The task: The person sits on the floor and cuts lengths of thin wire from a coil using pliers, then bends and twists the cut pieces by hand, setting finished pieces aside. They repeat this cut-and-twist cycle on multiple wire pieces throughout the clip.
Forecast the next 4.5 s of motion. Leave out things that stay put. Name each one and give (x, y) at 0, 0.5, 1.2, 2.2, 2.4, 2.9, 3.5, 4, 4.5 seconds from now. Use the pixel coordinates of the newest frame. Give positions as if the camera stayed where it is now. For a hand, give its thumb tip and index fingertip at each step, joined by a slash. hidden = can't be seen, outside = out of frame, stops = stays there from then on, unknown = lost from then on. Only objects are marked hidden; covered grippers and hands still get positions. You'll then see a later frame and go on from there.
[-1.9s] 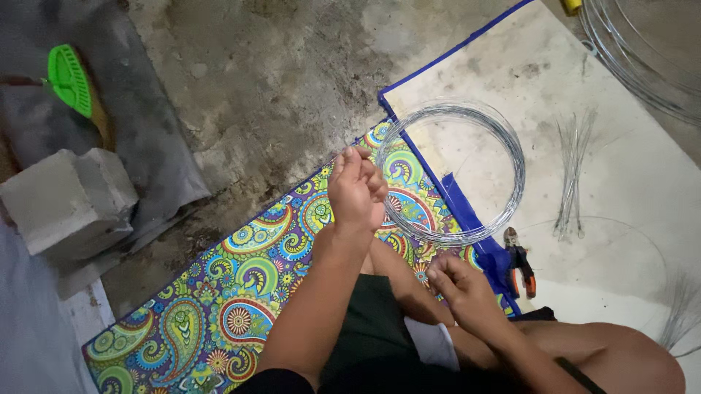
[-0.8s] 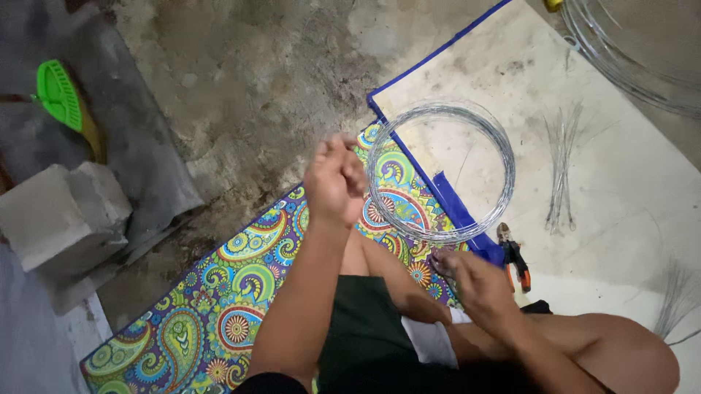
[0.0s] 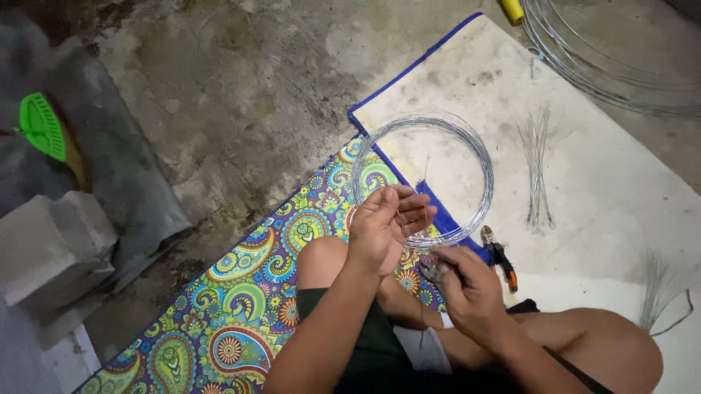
single strand of thin wire: (429, 251) (421, 247) (422, 251) (420, 252) (416, 255) (407, 253) (412, 280) (418, 281) (443, 240)
left hand: (387, 191)/(405, 193) (393, 198)/(416, 197) (401, 198)/(420, 203) (400, 193)/(414, 202) (389, 180)/(403, 188) (349, 137)/(365, 145) (302, 110)/(316, 118) (261, 133)/(279, 144) (309, 202)/(290, 187)
right hand: (441, 264)/(434, 247) (437, 268)/(427, 250) (444, 271)/(428, 250) (434, 269)/(425, 252) (425, 265)/(412, 254) (418, 258)/(408, 259) (422, 283)/(416, 287) (421, 282)/(418, 290) (445, 242)/(443, 248)

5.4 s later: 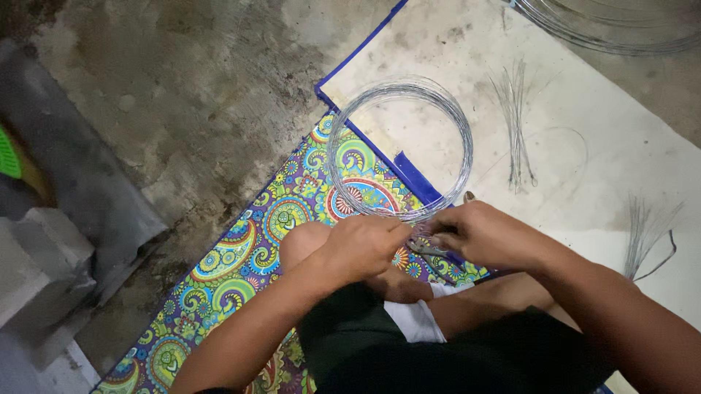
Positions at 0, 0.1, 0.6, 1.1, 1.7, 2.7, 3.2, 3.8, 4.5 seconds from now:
single strand of thin wire: (423, 225) (423, 225) (424, 225) (426, 224) (425, 212) (432, 212) (432, 213) (456, 167) (370, 81)
left hand: (396, 244)/(399, 237) (394, 245)/(398, 239) (395, 245)/(404, 234) (392, 249)/(399, 236) (395, 228)/(402, 219) (429, 222)/(427, 217) (427, 222)/(423, 217) (436, 217)/(437, 215) (249, 76)/(253, 57)
right hand: (435, 242)/(424, 229) (441, 242)/(432, 228) (441, 239)/(441, 233) (445, 239)/(444, 235) (445, 225)/(442, 220) (441, 222)/(440, 220) (448, 223)/(440, 220) (469, 175)/(462, 165) (426, 188)/(419, 165)

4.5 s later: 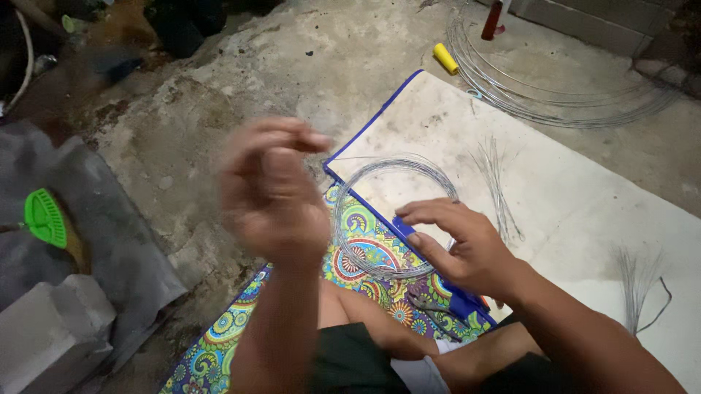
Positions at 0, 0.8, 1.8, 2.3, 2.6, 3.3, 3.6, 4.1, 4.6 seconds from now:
single strand of thin wire: (356, 158) (440, 172) (474, 158) (449, 231) (466, 240) (446, 241) (440, 239) (439, 241) (435, 242)
left hand: (277, 158)/(280, 146) (413, 178)/(421, 170) (459, 198)/(435, 158) (456, 247)/(433, 199) (454, 246)/(456, 239) (434, 237)/(438, 239) (432, 237)/(434, 238) (431, 238)/(432, 240) (422, 240)/(420, 241)
right hand: (415, 239)/(408, 219) (451, 179)/(446, 165) (499, 147)/(500, 149) (487, 228)/(480, 231) (482, 248)/(479, 247) (457, 244)/(454, 242) (467, 231)/(452, 236) (447, 242)/(446, 243) (457, 234)/(449, 248)

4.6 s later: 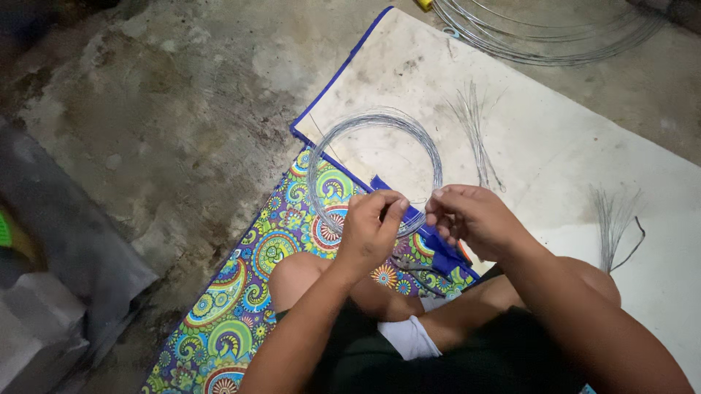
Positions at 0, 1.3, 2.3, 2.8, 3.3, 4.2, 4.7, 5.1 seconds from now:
single strand of thin wire: (417, 202) (407, 216) (384, 229) (391, 214) (394, 206) (412, 195) (398, 131) (379, 171)
left hand: (404, 203)/(402, 204) (404, 219)/(403, 218) (376, 233)/(381, 226) (386, 214)/(385, 216) (390, 205)/(389, 209) (407, 200)/(408, 196) (385, 142)/(383, 133) (374, 176)/(387, 170)
right hand: (440, 193)/(433, 207) (412, 211)/(413, 222) (392, 224)/(397, 234) (399, 220)/(396, 215) (402, 207)/(399, 210) (415, 200)/(416, 195) (409, 150)/(405, 122) (386, 189)/(374, 162)

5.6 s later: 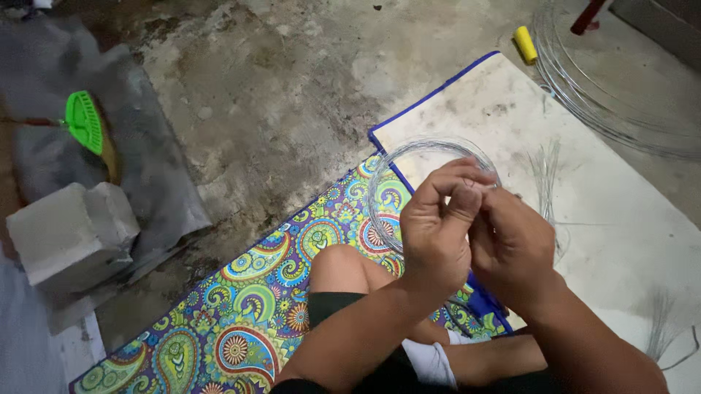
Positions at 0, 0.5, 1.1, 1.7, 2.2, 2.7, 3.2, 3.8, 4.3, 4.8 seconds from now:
single strand of thin wire: (476, 190) (447, 194) (444, 220) (424, 240) (424, 237) (436, 240) (465, 247) (440, 268) (437, 272) (434, 279)
left hand: (469, 187)/(479, 192) (430, 153)/(422, 143) (407, 143)/(422, 153) (331, 99)/(354, 107) (301, 61)/(315, 61) (291, 76)/(298, 79) (281, 132)/(269, 126) (408, 290)/(421, 279) (432, 282)/(434, 278) (424, 283)/(425, 287)
right hand: (468, 204)/(466, 199) (455, 214)/(449, 198) (460, 227)/(448, 234) (449, 267)/(437, 278) (442, 259)/(432, 268) (443, 253)/(435, 264) (470, 249)/(464, 259) (452, 277)/(455, 274) (449, 281)/(444, 275) (447, 286)/(441, 277)

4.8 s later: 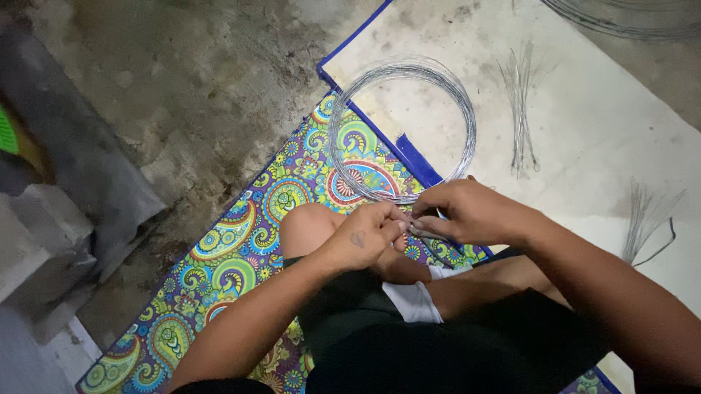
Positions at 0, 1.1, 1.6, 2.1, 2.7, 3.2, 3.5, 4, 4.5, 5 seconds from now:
single strand of thin wire: (411, 220) (413, 215) (412, 216) (400, 196) (421, 163) (422, 164) (390, 190) (375, 200) (374, 211) (375, 198)
left hand: (402, 226)/(404, 229) (402, 227)/(403, 229) (401, 226)/(403, 225) (388, 189)/(389, 184) (400, 121)/(401, 116) (392, 112)/(398, 117) (326, 77)/(341, 82) (240, 32)/(255, 50) (109, 66)/(139, 90) (115, 211)/(96, 206)
right hand: (424, 226)/(417, 217) (428, 217)/(425, 209) (425, 219)/(422, 210) (410, 202)/(408, 197) (423, 180)/(420, 175) (418, 189)/(417, 186) (409, 203)/(404, 205) (390, 215)/(389, 224) (389, 215)/(384, 218) (387, 206)/(380, 201)

